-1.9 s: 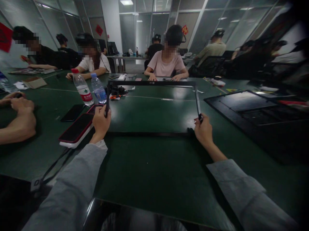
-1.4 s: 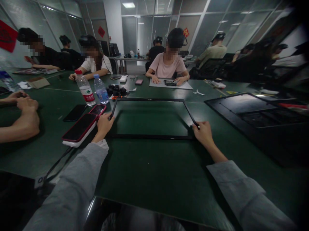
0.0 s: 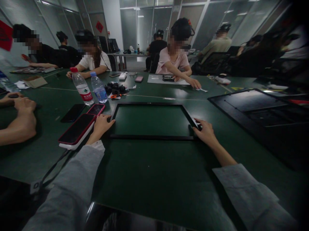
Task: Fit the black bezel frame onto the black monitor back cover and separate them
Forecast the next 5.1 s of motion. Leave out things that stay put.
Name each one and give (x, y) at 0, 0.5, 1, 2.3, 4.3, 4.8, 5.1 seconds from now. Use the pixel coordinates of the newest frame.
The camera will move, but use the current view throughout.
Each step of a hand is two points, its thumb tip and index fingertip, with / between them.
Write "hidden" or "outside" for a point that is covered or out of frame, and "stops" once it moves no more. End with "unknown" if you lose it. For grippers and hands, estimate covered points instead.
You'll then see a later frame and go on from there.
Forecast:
black bezel frame: (151, 121) (151, 121) (159, 98) (152, 119) (154, 93) (153, 91) (157, 92)
black monitor back cover: (266, 119) (266, 119) (266, 119) (266, 119) hidden hidden (188, 111)
left hand: (122, 120)/(120, 117) (122, 120)/(121, 118) (115, 110)/(111, 106) (125, 118)/(125, 115) (134, 121)/(127, 122) stops
right hand: (203, 128)/(202, 120) (204, 128)/(201, 121) (212, 120)/(214, 115) (207, 125)/(205, 122) unknown

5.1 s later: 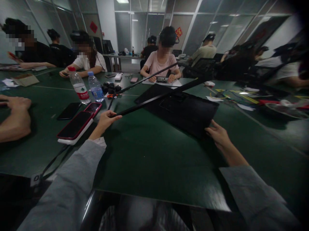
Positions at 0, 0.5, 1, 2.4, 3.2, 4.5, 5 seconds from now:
black bezel frame: (152, 90) (155, 105) (157, 106) (151, 109) (149, 109) stops
black monitor back cover: (180, 108) (154, 109) (156, 108) (152, 110) (149, 110) stops
left hand: (131, 117)/(125, 116) (135, 122)/(129, 120) (142, 126)/(138, 123) (122, 115)/(120, 112) (120, 114)/(119, 112) (110, 111)/(110, 107) (112, 112)/(109, 108)
right hand: (213, 129)/(217, 121) (217, 112)/(211, 112) (206, 117)/(206, 110) (196, 118)/(198, 111) (193, 117)/(194, 111) (194, 119)/(195, 112) (194, 119)/(195, 112)

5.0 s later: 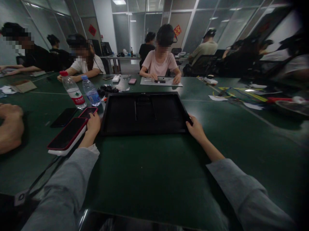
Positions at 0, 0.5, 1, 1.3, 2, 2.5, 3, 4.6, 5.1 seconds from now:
black bezel frame: (144, 114) (145, 114) (144, 113) (144, 113) (145, 113) (144, 113) (153, 122) hidden (218, 92)
black monitor back cover: (144, 114) (145, 115) (144, 114) (144, 114) (145, 113) (144, 114) (153, 123) hidden (251, 120)
left hand: (106, 118)/(104, 113) (108, 118)/(104, 113) (108, 118)/(109, 115) (115, 115)/(112, 113) (116, 117)/(114, 114) (116, 117)/(114, 114) (123, 117)/(120, 116) (118, 117)/(119, 114) (119, 116)/(119, 114)
right hand: (195, 122)/(195, 114) (195, 122)/(195, 114) (195, 122)/(195, 114) (195, 121)/(196, 114) (194, 120)/(194, 114) (194, 122)/(197, 117) (203, 123)/(207, 115) unknown

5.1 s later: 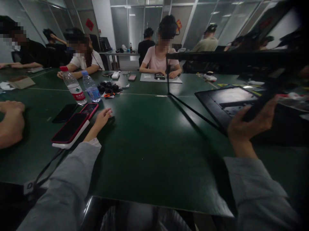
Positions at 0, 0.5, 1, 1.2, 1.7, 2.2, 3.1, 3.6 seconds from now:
black bezel frame: (217, 87) (168, 98) (151, 108) (152, 111) (152, 115) stops
left hand: (120, 111)/(120, 110) (124, 107)/(126, 110) (121, 112)/(120, 113) (122, 117)/(122, 117) stops
right hand: (251, 112)/(280, 97) (228, 111)/(247, 100) (201, 120)/(202, 114) (202, 121)/(201, 116) (201, 122)/(199, 118) stops

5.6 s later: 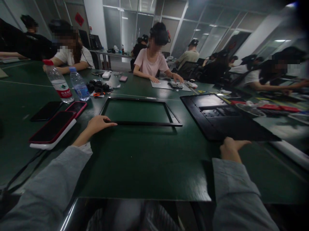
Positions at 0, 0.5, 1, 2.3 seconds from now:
black bezel frame: (139, 112) (151, 100) (151, 108) (148, 110)
black monitor back cover: hidden (198, 113) (150, 110) (149, 111)
left hand: (125, 124)/(119, 124) (124, 119)/(118, 119) (127, 123)/(122, 120) (119, 117)/(116, 115)

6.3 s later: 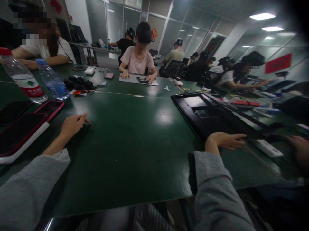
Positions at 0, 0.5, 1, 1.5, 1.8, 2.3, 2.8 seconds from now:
black bezel frame: (211, 104) (215, 93) (157, 87) (128, 112) (126, 116) (126, 119) (128, 118)
left hand: (95, 115)/(96, 123) (96, 115)/(95, 123) (96, 112)/(88, 104) (91, 114)/(92, 112) (94, 119)/(93, 118) (98, 118)/(95, 115) (112, 139)/(111, 131)

